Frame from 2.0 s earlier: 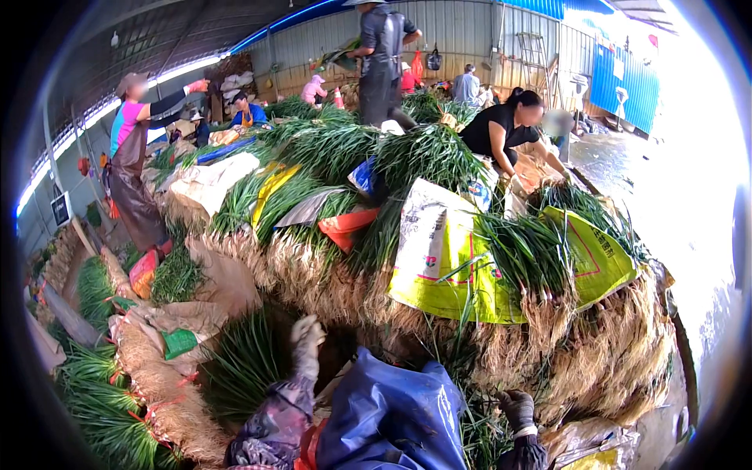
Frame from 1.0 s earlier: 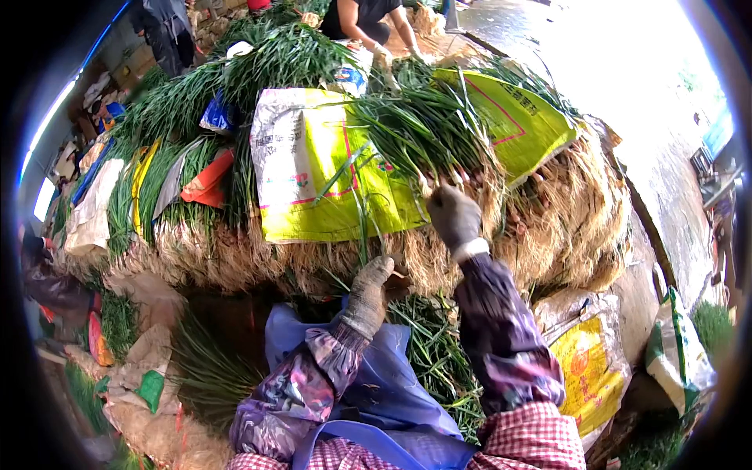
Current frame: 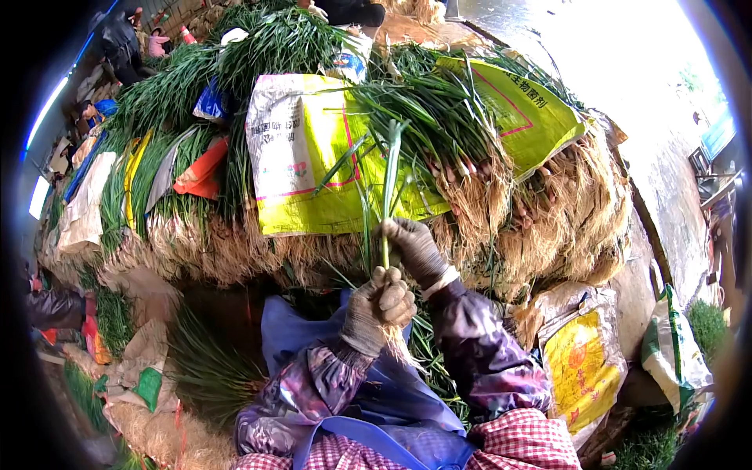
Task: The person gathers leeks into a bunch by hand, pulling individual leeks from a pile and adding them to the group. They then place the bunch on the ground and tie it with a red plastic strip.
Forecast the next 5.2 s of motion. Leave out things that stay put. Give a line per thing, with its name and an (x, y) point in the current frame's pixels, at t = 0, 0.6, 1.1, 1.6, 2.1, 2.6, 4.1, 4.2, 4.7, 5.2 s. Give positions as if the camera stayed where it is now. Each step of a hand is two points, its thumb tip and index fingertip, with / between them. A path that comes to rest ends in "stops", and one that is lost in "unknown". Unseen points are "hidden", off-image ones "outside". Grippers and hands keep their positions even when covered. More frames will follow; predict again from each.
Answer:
bunch of leeks: (385, 229) (340, 227) (329, 230) (379, 250) (346, 238) (359, 239) (318, 201) (333, 211) (357, 236) (363, 251)
left hand: (378, 265)/(392, 279) (354, 258)/(371, 275) (352, 254)/(372, 262) (393, 270)/(402, 283) (352, 259)/(376, 259) (381, 257)/(388, 253) (342, 234)/(362, 239) (358, 240)/(379, 244) (387, 258)/(396, 267) (370, 281)/(389, 288)
right hand: (388, 226)/(381, 234) (434, 162)/(437, 164) (459, 170)/(469, 176) (411, 254)/(413, 233) (431, 318)/(427, 305) (402, 230)/(418, 226) (441, 252)/(451, 246) (449, 192)/(462, 191) (394, 279)/(401, 277) (420, 241)/(408, 239)

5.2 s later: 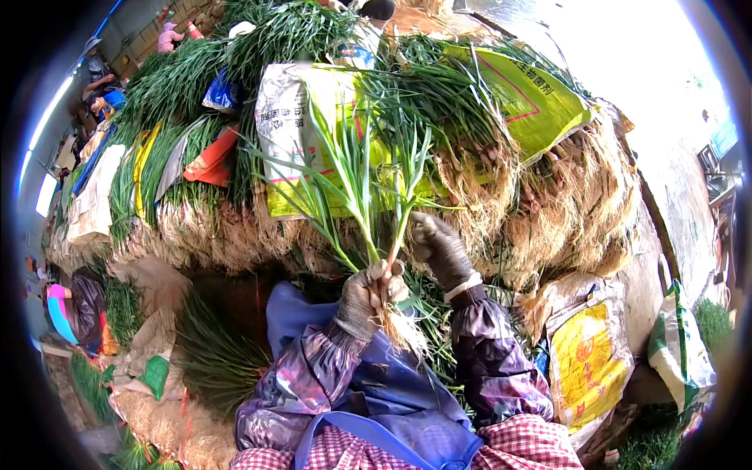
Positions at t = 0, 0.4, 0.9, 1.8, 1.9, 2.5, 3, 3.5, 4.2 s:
bunch of leeks: (370, 229) (348, 230) (335, 212) (323, 197) (329, 197) (376, 211) (367, 232) (346, 226) (370, 221)
left hand: (377, 259)/(396, 267) (355, 257)/(375, 263) (348, 229)/(363, 228) (327, 223)/(354, 210) (333, 221)/(362, 210) (400, 248)/(401, 244) (387, 268)/(400, 261) (374, 261)/(376, 259) (387, 264)/(394, 258)
right hand: (427, 222)/(415, 219) (435, 284)/(439, 278) (421, 328)/(416, 292) (417, 300)/(419, 297) (437, 294)/(433, 289) (407, 261)/(414, 256) (406, 224)/(396, 229) (424, 233)/(437, 221) (422, 235)/(417, 234)

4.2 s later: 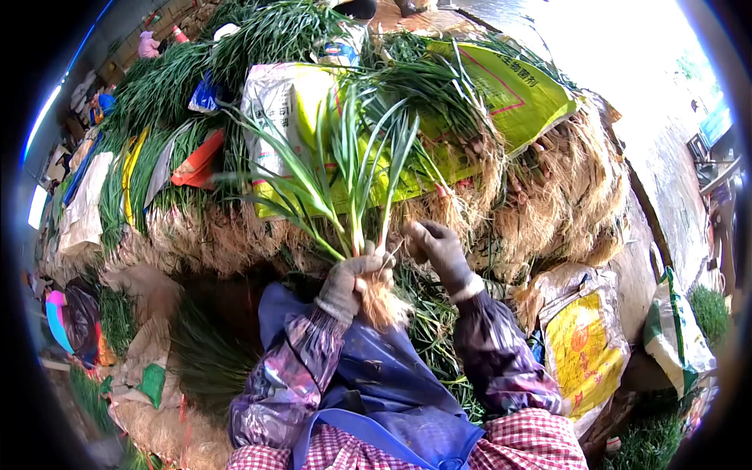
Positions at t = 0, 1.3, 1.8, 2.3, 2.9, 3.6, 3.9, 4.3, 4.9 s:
bunch of leeks: (356, 217) (366, 219) (358, 227) (318, 199) (351, 214) (343, 218) (343, 215) (289, 193) (334, 205)
left hand: (375, 259)/(381, 253) (389, 274)/(388, 271) (373, 270)/(380, 264) (343, 254)/(350, 212) (387, 260)/(389, 264) (374, 267)/(377, 260) (368, 258)/(375, 252) (320, 236)/(336, 205) (387, 255)/(387, 252)
right hand: (409, 229)/(404, 228) (390, 226)/(396, 230) (409, 258)/(410, 227) (453, 236)/(451, 231) (395, 217)/(397, 222) (379, 223)/(378, 228) (395, 213)/(395, 217) (412, 126)/(420, 124) (383, 203)/(386, 205)

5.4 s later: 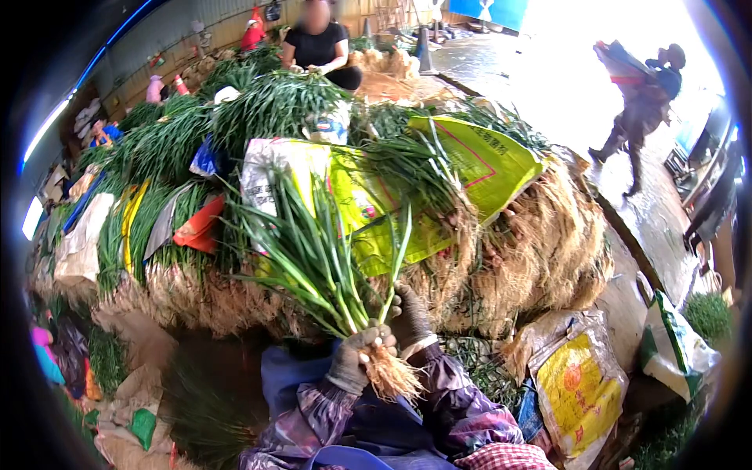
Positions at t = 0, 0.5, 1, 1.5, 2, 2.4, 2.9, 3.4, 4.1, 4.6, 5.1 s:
bunch of leeks: (338, 291) (328, 292) (331, 283) (326, 279) (331, 287) (334, 290) (335, 285) (335, 291) (336, 295) (331, 295) (335, 290)
left hand: (374, 331)/(376, 326) (349, 332)/(354, 323) (364, 320)/(372, 305) (354, 323)/(365, 305) (360, 328)/(368, 324) (358, 329)/(361, 332) (357, 329)/(372, 317) (359, 331)/(364, 338) (362, 332)/(367, 339) (350, 337)/(363, 327) (355, 327)/(370, 314)
right hand: (398, 282)/(393, 286) (437, 321)/(435, 322) (460, 211)/(476, 209) (428, 229)/(441, 230) (377, 289)/(380, 290) (367, 302)/(373, 297) (424, 215)/(436, 214) (373, 298)/(374, 293) (363, 285)/(370, 281) (417, 325)/(414, 321) (411, 231)/(414, 232)

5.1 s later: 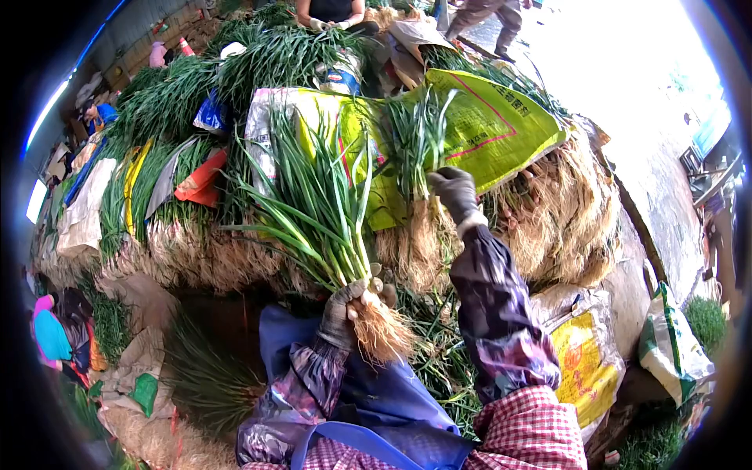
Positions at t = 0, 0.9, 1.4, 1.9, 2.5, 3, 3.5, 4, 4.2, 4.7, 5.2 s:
left hand: (360, 282)/(377, 269) (358, 282)/(366, 273) (357, 283)/(362, 285) (355, 282)/(377, 277) (355, 285)/(369, 287) (351, 285)/(368, 286) (353, 285)/(378, 280) (349, 280)/(361, 283) (343, 285)/(364, 265) (354, 290)/(379, 289) (367, 289)/(376, 291)
right hand: (424, 184)/(428, 185) (400, 256)/(405, 264) (377, 257)/(378, 256) (447, 185)/(459, 189) (414, 241)/(417, 245) (432, 232)/(430, 231) (420, 175)/(426, 178) (396, 238)/(398, 237) (393, 256)/(388, 256) (369, 247)/(368, 234) (398, 228)/(397, 229)

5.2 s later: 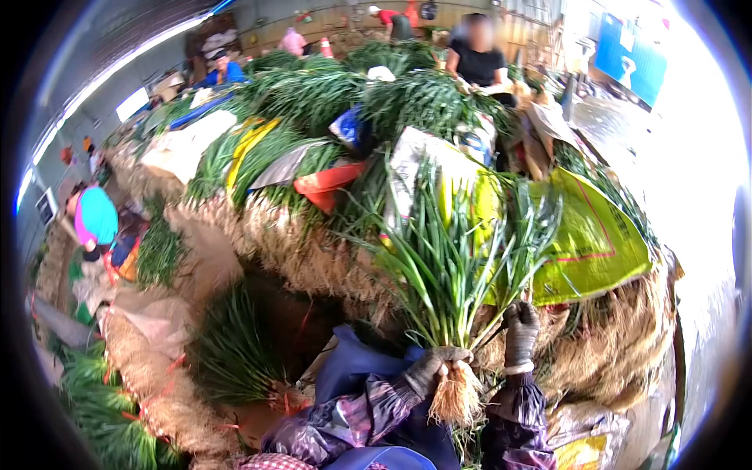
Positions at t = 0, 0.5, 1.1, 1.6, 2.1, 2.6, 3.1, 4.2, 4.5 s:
bunch of leeks: (447, 300) (455, 302) (456, 306) (452, 301) (452, 308) (451, 313) (449, 303) (457, 315) (457, 309)
left hand: (462, 351)/(467, 355) (457, 345)/(464, 354) (456, 361)/(468, 357) (457, 349)/(470, 339) (460, 347)/(468, 344) (460, 348)/(470, 342) (439, 348)/(457, 338) (459, 350)/(462, 345) (458, 345)/(475, 325)
right hand: (505, 309)/(503, 309) (526, 308)/(523, 313) (512, 309)/(511, 313) (527, 297)/(534, 294) (483, 364)/(480, 357) (475, 370)/(474, 361) (478, 386)/(475, 380) (500, 326)/(500, 327) (501, 340)/(510, 338)

